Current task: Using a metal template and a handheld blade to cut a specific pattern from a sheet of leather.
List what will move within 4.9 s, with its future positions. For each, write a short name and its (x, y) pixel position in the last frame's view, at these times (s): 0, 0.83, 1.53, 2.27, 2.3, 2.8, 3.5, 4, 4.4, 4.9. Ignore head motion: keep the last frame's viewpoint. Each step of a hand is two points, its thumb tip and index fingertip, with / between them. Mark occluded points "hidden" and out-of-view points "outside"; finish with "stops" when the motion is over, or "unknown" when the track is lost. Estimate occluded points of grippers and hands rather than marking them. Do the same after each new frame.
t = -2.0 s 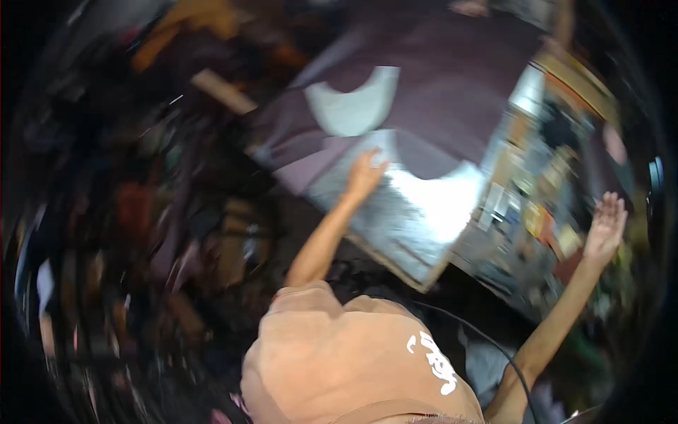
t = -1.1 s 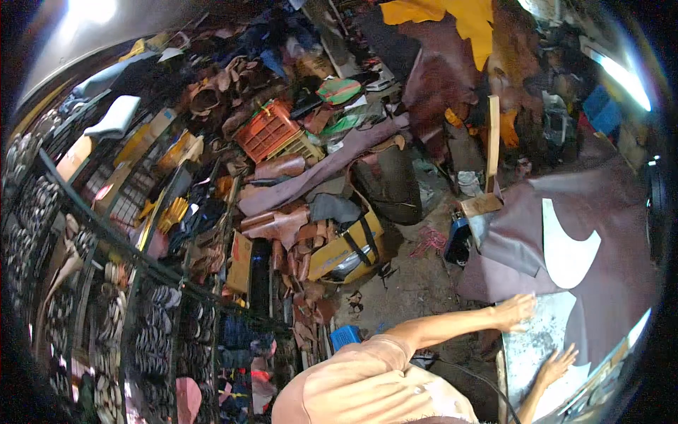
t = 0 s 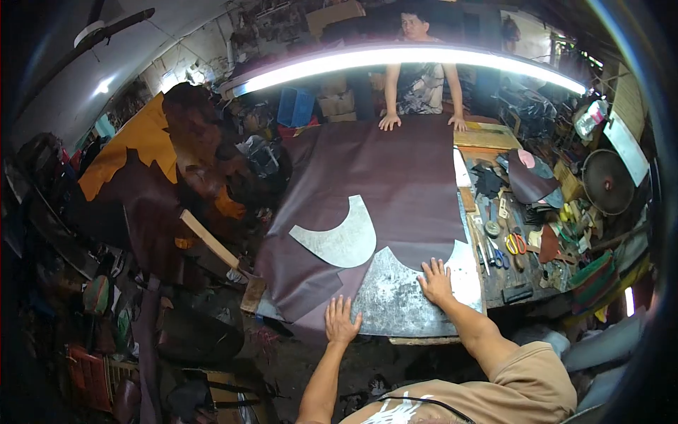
curved metal template: (344, 244) (344, 244) (344, 244) (344, 244) (344, 244) (344, 244) (344, 244) (344, 244) (347, 241) (488, 159)
left hand: (360, 314)/(348, 298) (374, 312)/(359, 294) (375, 308)/(359, 290) (377, 307)/(359, 288) (378, 306)/(360, 288) (365, 308)/(356, 297) (358, 315)/(347, 301) (356, 278)/(337, 268) (359, 287)/(347, 272) (352, 284)/(335, 268)
right hand: (419, 277)/(425, 263) (435, 272)/(434, 259) (435, 263)/(436, 251) (435, 262)/(435, 250) (436, 262)/(435, 250) (431, 274)/(429, 263) (427, 280)/(430, 265) (417, 279)/(419, 268) (358, 237)/(362, 239) (507, 170)/(504, 169)

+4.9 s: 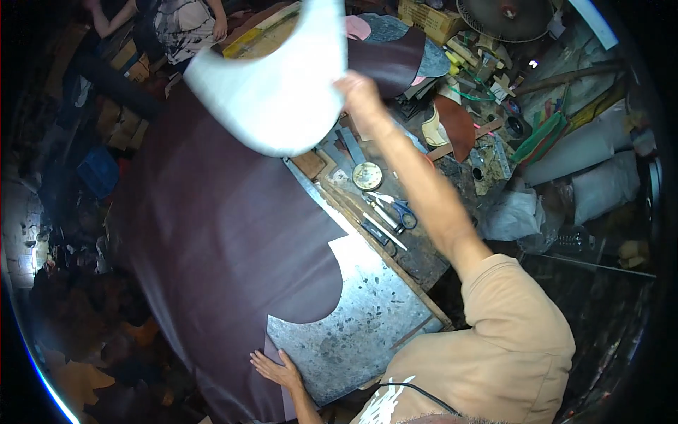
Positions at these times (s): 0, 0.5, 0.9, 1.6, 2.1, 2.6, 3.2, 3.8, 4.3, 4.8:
curved metal template: (284, 101) (362, 83) stops
large dark purple leather sheet: (217, 228) (217, 228) (217, 228) (205, 255) (210, 242) (206, 247) (203, 246) (198, 250) (209, 270) (223, 292)
left hand: (280, 351)/(255, 352) (276, 374)/(261, 376) (260, 420)/(267, 420) (241, 400)/(249, 392) (246, 379)/(242, 380) (244, 383)/(245, 384) (251, 382)/(247, 382) (250, 382)/(249, 381) (242, 384)/(244, 382) (241, 388)/(251, 388)
right hand: (331, 79)/(325, 78) (381, 126)/(379, 120) (326, 308)/(325, 303) (358, 267)/(363, 256) (359, 270)/(355, 260) (359, 263)/(356, 256) (359, 258)/(355, 252) (331, 301)/(328, 293) (326, 291)/(329, 272) (328, 295)/(330, 277)

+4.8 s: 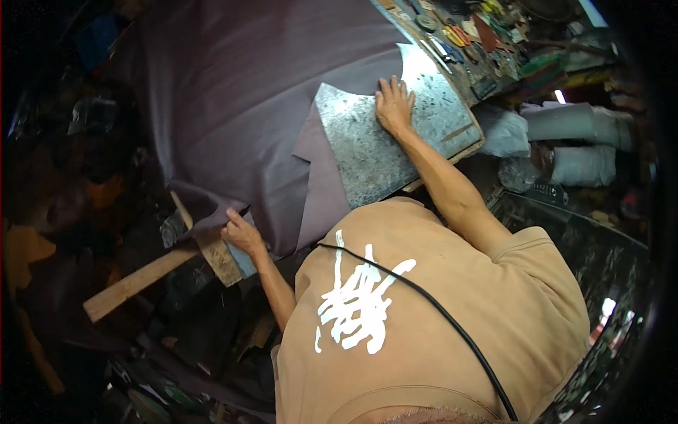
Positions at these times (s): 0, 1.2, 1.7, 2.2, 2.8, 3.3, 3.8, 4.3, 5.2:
large dark purple leather sheet: (249, 85) (239, 58) (241, 65) (236, 75) (234, 90) (259, 66) (275, 50) (273, 32) (257, 46)
left hand: (230, 208)/(238, 218) (240, 202)/(241, 207) (245, 197)/(253, 209) (241, 192)/(243, 196) (243, 203)/(255, 213) (224, 256)/(229, 262) (198, 247)/(210, 251) (256, 229)/(254, 212) (174, 176)/(172, 183)
right hand: (378, 94)/(384, 79) (386, 93)/(390, 78) (390, 89)/(394, 76) (388, 80)/(391, 68) (387, 92)/(385, 84) (395, 99)/(394, 87) (415, 52)/(409, 54) (398, 56)/(394, 54) (391, 51)/(390, 61)

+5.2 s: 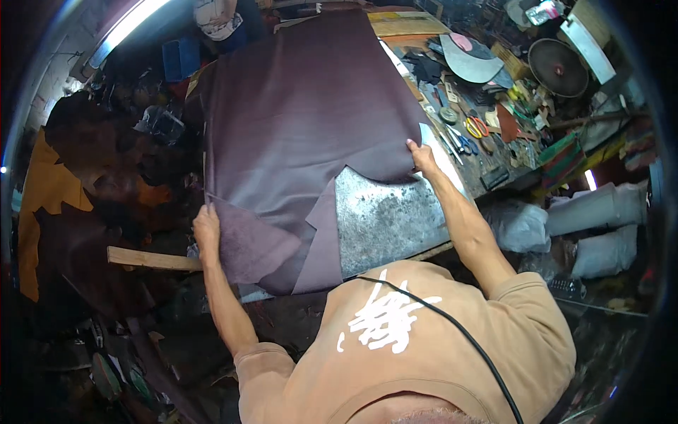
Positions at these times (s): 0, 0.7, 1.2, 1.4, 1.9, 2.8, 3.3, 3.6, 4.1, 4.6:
curved metal template: (471, 67) (471, 67) (471, 67) (471, 67) (470, 66) (401, 111) (390, 179) stops
large dark purple leather sheet: (302, 122) (313, 162) (310, 146) (319, 124) (319, 124) (299, 176) (314, 120) (317, 100) stops
curved cut piece of purple leather: hidden hidden hidden (484, 50) (484, 50) (484, 50) (484, 50) (484, 50) (470, 67) (467, 63)
left hand: (212, 206)/(209, 211) (230, 294)/(230, 292) (219, 274)/(214, 275) (296, 200)/(281, 188) (439, 221)/(426, 199) (339, 259)/(329, 256) (354, 258)/(350, 261) (363, 244)/(346, 232) stops
right hand: (408, 141)/(408, 151) (429, 202)/(429, 209) (429, 201)/(432, 212) (468, 123)/(466, 126) (465, 77)/(463, 77) (431, 127)/(424, 130) (417, 219)/(414, 228) (480, 119)/(476, 122) (480, 81)/(480, 85) (483, 65)/(482, 64)

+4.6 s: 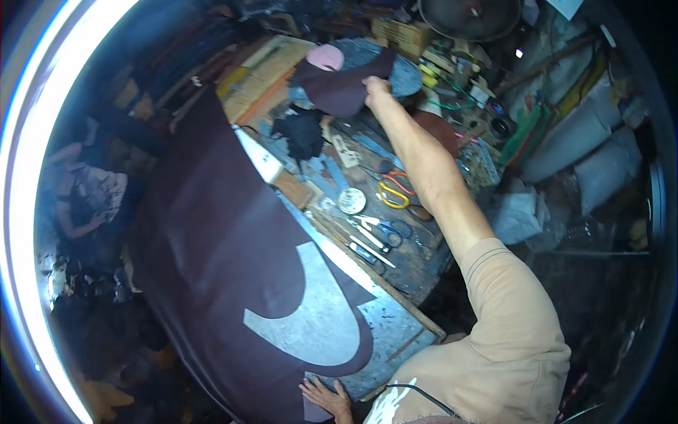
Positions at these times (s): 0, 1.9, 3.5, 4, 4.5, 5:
curved cut piece of purple leather: (341, 88) (228, 404) (269, 283) (317, 178) (327, 203) (327, 203)
left hand: (336, 380)/(313, 378) (215, 389)/(210, 371) (217, 256)/(207, 240) (268, 190)/(242, 166) (283, 327)/(265, 318) (323, 359)/(299, 352)
right hand: (365, 70)/(365, 68) (281, 391)/(266, 388) (316, 282)/(306, 263) (349, 177)/(344, 168) (373, 189)/(370, 180) (383, 256)/(381, 246)

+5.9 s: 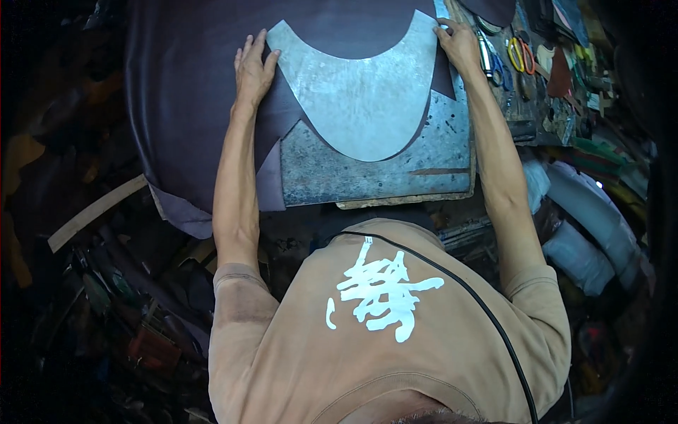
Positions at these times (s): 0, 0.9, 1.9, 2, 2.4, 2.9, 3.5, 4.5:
curved metal template: (358, 104) (354, 107) (365, 103) (368, 102) (367, 102) (362, 102) (363, 105) (329, 110)
right hand: (435, 26)/(440, 19) (436, 32)/(435, 24) (442, 32)/(441, 22) (442, 31)/(441, 22) (443, 30)/(443, 20) (441, 30)/(439, 18) (439, 33)/(439, 24) (494, 43)/(492, 40)

